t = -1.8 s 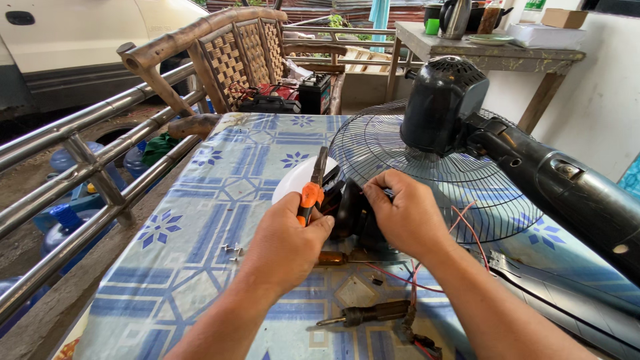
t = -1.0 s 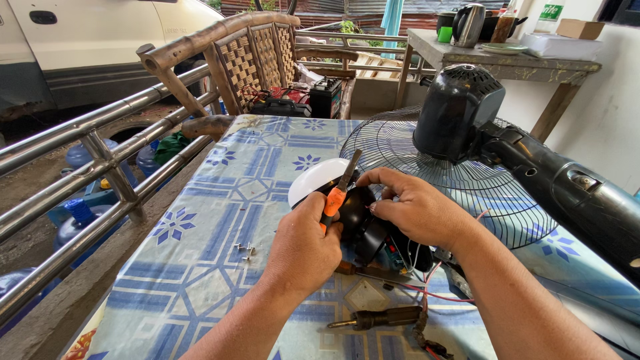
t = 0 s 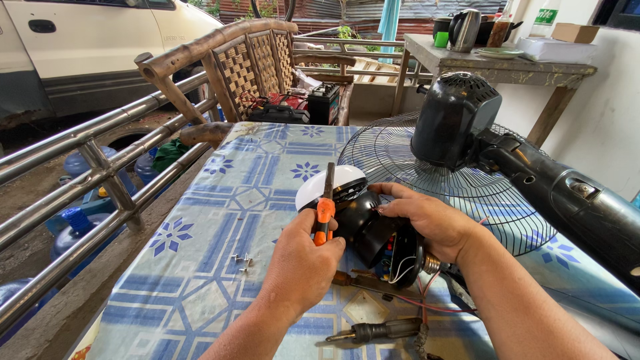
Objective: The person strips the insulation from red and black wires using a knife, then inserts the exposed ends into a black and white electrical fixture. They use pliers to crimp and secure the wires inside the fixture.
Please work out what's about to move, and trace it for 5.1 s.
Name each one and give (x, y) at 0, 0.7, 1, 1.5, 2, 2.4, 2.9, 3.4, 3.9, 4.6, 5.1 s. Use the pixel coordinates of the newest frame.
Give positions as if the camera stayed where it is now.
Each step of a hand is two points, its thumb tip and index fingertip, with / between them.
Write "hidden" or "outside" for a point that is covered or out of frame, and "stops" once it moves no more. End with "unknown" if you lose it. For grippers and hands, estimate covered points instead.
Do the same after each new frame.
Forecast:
orange-handled pliers: (325, 208) (325, 209) (316, 228) (310, 245) (312, 262) (317, 263) (320, 264) (323, 261) (327, 258) (330, 262) (334, 264)
red and black wire: (421, 304) (421, 304) (421, 304) (421, 304) (421, 304) (421, 304) (421, 304) (321, 232) (320, 232) (316, 234) (322, 232)
left hand: (341, 241)/(332, 231) (328, 246)/(328, 235) (318, 253)/(328, 244) (310, 265)/(322, 255) (305, 279)/(318, 277) (315, 279)/(325, 280) (325, 278)/(328, 283) (328, 276)/(329, 281) (334, 275)/(323, 264) (329, 296)/(330, 288) (316, 293)/(330, 246)
right hand: (380, 204)/(368, 193) (371, 205)/(368, 189) (366, 205)/(366, 188) (357, 211)/(361, 192) (360, 210)/(366, 193) (360, 209)/(366, 194) (358, 212)/(367, 195) (358, 212)/(367, 196) (356, 213)/(370, 195) (344, 215)/(371, 207) (354, 208)/(364, 206)

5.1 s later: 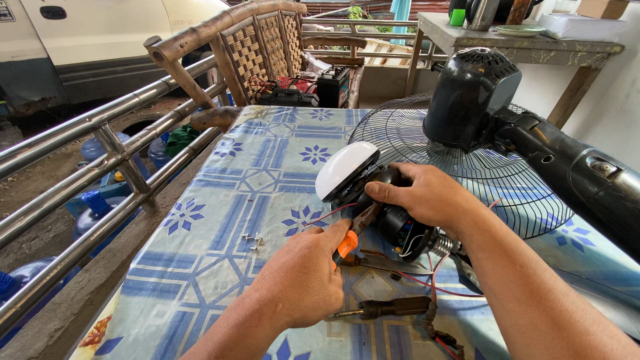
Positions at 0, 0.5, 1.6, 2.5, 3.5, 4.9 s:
red and black wire: (334, 210) (329, 201) (331, 196) (335, 194) (325, 214) (329, 201)
left hand: (328, 270)/(342, 226) (330, 268)/(346, 209) (335, 264)/(354, 212) (339, 271)/(359, 215) (323, 256)/(340, 248) (362, 267)/(341, 264)
right hand: (366, 188)/(376, 188) (377, 173)/(374, 193) (384, 174)/(370, 192) (391, 175)/(372, 195) (371, 188)/(383, 197) (378, 175)/(389, 200)

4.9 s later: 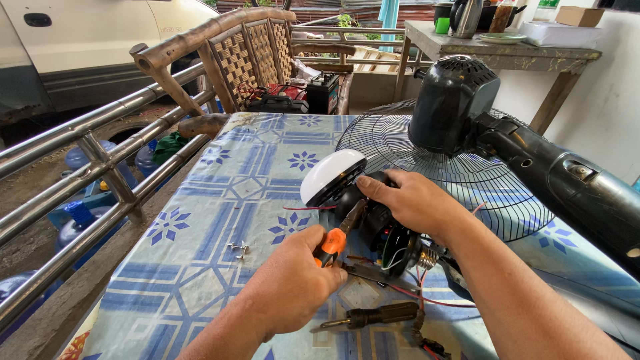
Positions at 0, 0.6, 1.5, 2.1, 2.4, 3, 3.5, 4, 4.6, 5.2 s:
orange-handled pliers: (334, 241) (344, 249) (346, 251) (319, 267) (317, 294) stops
black and white light fixture: (366, 208) (368, 215) (369, 218) (369, 216) (368, 213) (368, 214) (361, 216) (359, 206) (358, 217) (364, 223)
red and black wire: (312, 208) (325, 205) (333, 204) (333, 213) (341, 216) (337, 210) (331, 210) (327, 203) (310, 200) (334, 212)
left hand: (346, 273)/(325, 271) (340, 282)/(328, 263) (339, 284)/(330, 264) (323, 294)/(308, 269) (342, 218)/(343, 205) (330, 195)/(335, 205) (321, 194)/(332, 209) (329, 197)/(338, 211) (277, 182)/(294, 194) (322, 219)/(314, 218)
right hand: (361, 181)/(373, 204) (377, 181)/(361, 199) (379, 183)/(362, 199) (380, 185)/(367, 190) (375, 196)/(372, 179) (371, 253)/(367, 176) (374, 258)/(358, 184) (341, 236)/(375, 198) (364, 254)/(357, 188) (366, 196)/(375, 207)

